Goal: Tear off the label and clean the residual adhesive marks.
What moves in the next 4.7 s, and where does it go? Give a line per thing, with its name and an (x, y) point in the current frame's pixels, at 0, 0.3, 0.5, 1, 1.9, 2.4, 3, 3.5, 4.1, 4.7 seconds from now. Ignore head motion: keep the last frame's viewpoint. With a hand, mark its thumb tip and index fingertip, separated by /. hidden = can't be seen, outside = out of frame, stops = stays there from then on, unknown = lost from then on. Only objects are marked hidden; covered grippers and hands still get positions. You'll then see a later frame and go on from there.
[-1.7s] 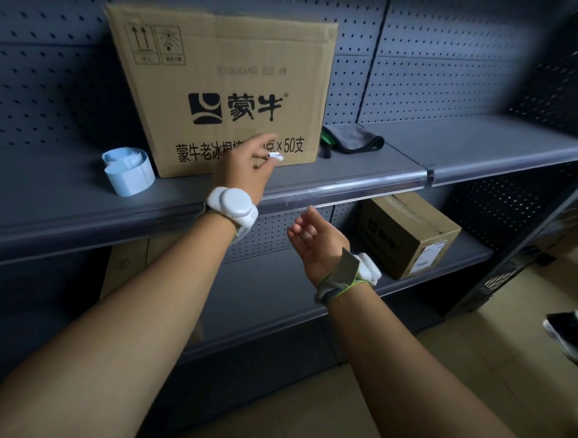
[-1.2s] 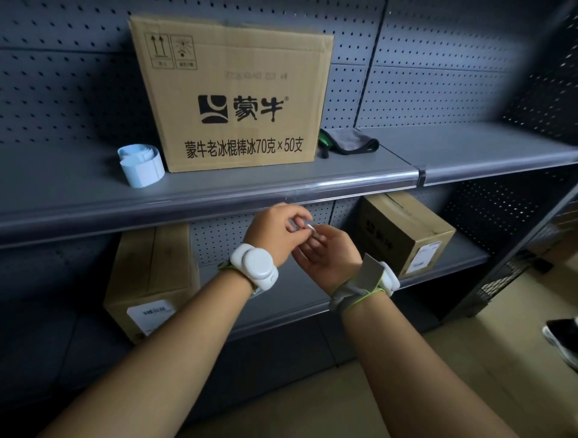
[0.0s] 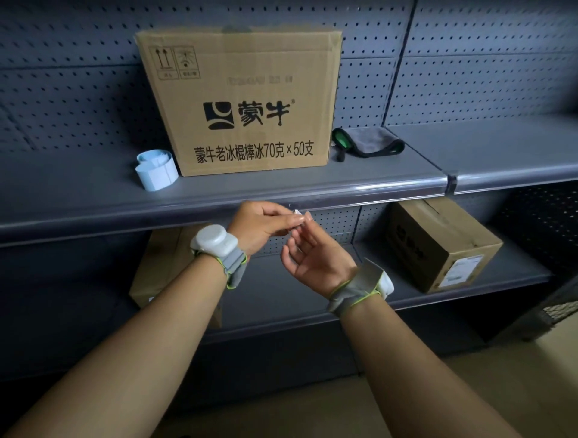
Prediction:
small crumpled white label scrap: (298, 213) (258, 165) (248, 148) (247, 153) stops
left hand: (301, 219)/(299, 218) (260, 166)/(259, 169) (253, 151)/(250, 157) (248, 156)/(245, 163) stops
right hand: (302, 211)/(294, 225) (291, 219)/(285, 217) (290, 226)/(283, 222) (287, 207)/(288, 206) (285, 209)/(291, 208) (285, 205)/(290, 206) (288, 214)/(294, 210) (305, 225)/(299, 231) (292, 230)/(288, 221) (289, 214)/(286, 211)

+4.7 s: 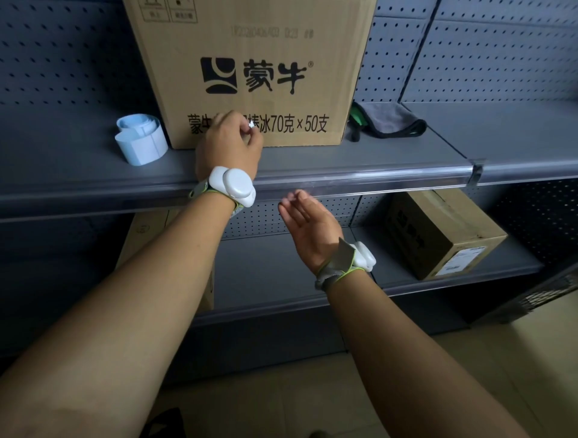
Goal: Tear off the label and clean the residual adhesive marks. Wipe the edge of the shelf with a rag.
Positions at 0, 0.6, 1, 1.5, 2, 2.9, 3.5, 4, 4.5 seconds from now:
small crumpled white label scrap: (251, 124) (252, 124) (257, 122) (376, 176) (437, 167) (426, 187) (473, 153) (487, 140) (495, 133)
left hand: (251, 127)/(247, 133) (251, 127)/(247, 133) (260, 122)/(256, 129) (356, 179)/(359, 171) (411, 175)/(415, 172) (399, 179)/(401, 177) (442, 155)/(441, 153) (434, 100)/(448, 106) (374, 103)/(364, 92)
right hand: (296, 198)/(292, 195) (291, 205)/(293, 195) (299, 217)/(293, 210) (369, 171)/(372, 169) (412, 181)/(407, 172) (405, 189)/(409, 191) (448, 159)/(456, 153) (492, 128)/(484, 129) (487, 130)/(471, 132)

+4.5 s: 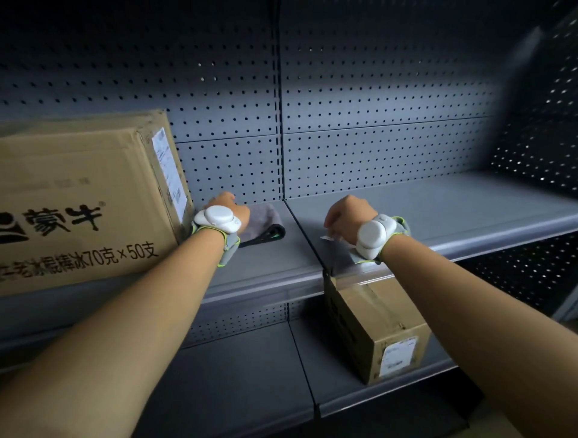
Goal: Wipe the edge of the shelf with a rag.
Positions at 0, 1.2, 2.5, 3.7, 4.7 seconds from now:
small crumpled white label scrap: (327, 238) hidden (309, 244) stops
gray and green rag: (259, 225) (212, 228) (149, 324) (149, 335) (146, 339)
left hand: (237, 210)/(231, 199) (172, 223)/(165, 191) (42, 287)/(56, 262) (34, 291)/(48, 269) (33, 292)/(47, 269)
right hand: (342, 227)/(328, 230) (205, 233)/(210, 224) (100, 327)/(127, 316) (118, 338)/(139, 325) (110, 335)/(129, 324)

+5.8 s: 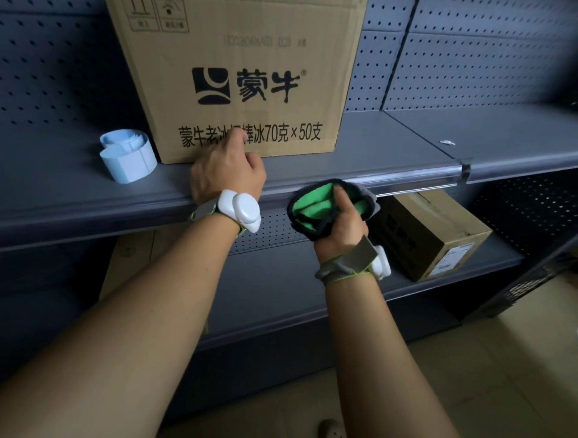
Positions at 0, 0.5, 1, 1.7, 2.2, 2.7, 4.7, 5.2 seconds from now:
gray and green rag: (330, 206) (324, 218) (326, 216) (378, 175) (365, 200) (339, 207) (439, 84) (412, 93)
left hand: (243, 153)/(244, 137) (244, 152)/(245, 138) (244, 153)/(245, 137) (243, 153)/(243, 138) (243, 155)/(244, 141) (244, 152)/(246, 140) (359, 104)/(354, 82) (349, 87)/(338, 104)
right hand: (327, 187)/(331, 193) (308, 199)/(313, 198) (307, 206)/(317, 200) (373, 168)/(370, 172) (375, 182)/(366, 188) (323, 178)/(316, 186) (396, 100)/(388, 95) unknown

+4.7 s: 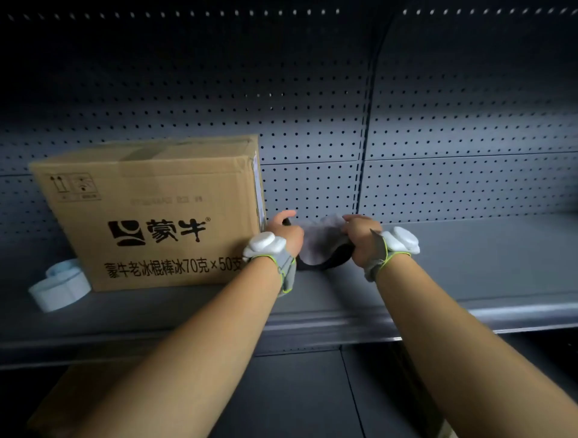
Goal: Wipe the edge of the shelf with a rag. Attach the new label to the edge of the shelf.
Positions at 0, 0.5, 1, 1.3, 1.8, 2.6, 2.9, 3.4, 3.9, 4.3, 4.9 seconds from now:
gray and green rag: (322, 241) (324, 239) (280, 256) stops
light blue label roll: (61, 285) (61, 285) (61, 285) (61, 285) (58, 284) (60, 280) (61, 283) (60, 282) (72, 281) (58, 291) (51, 289)
flat white rectangular label: hidden hidden hidden hidden hidden (35, 295) (37, 294) (36, 295) (21, 297) (6, 291) (77, 330)
left hand: (299, 232)/(298, 210) (299, 212)/(297, 224) (303, 203)/(295, 212) (216, 228)/(241, 252) (15, 290)/(33, 276) (32, 301)/(26, 289) (31, 302)/(22, 300) (32, 304)/(26, 300) (13, 305)/(15, 279) outside (64, 336)/(53, 333)

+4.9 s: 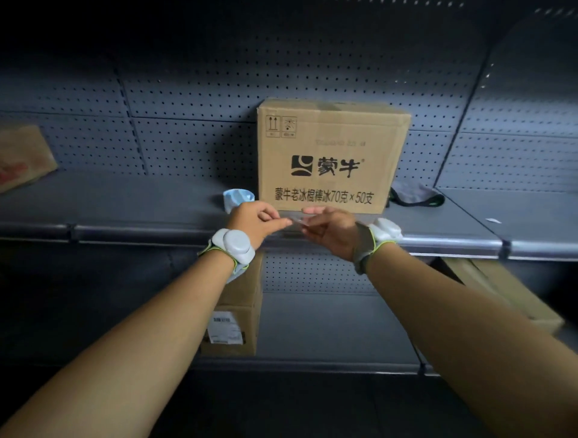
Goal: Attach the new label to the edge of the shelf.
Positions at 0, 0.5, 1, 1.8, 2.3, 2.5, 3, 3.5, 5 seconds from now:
flat white rectangular label: (295, 219) (358, 271) (370, 253) (356, 240) stops
left hand: (289, 222)/(277, 221) (354, 271)/(350, 268) (361, 256)/(363, 252) (350, 242)/(341, 243) (350, 239)/(339, 244) (350, 237)/(340, 242) (348, 233)/(335, 244) (345, 232)/(334, 244) (351, 231)/(328, 246)
right hand: (303, 222)/(301, 211) (364, 274)/(364, 255) (365, 259)/(375, 251) (361, 242)/(376, 242) (358, 239)/(375, 243) (360, 239)/(374, 241) (358, 230)/(379, 239) (363, 234)/(379, 241) (358, 230)/(374, 243)

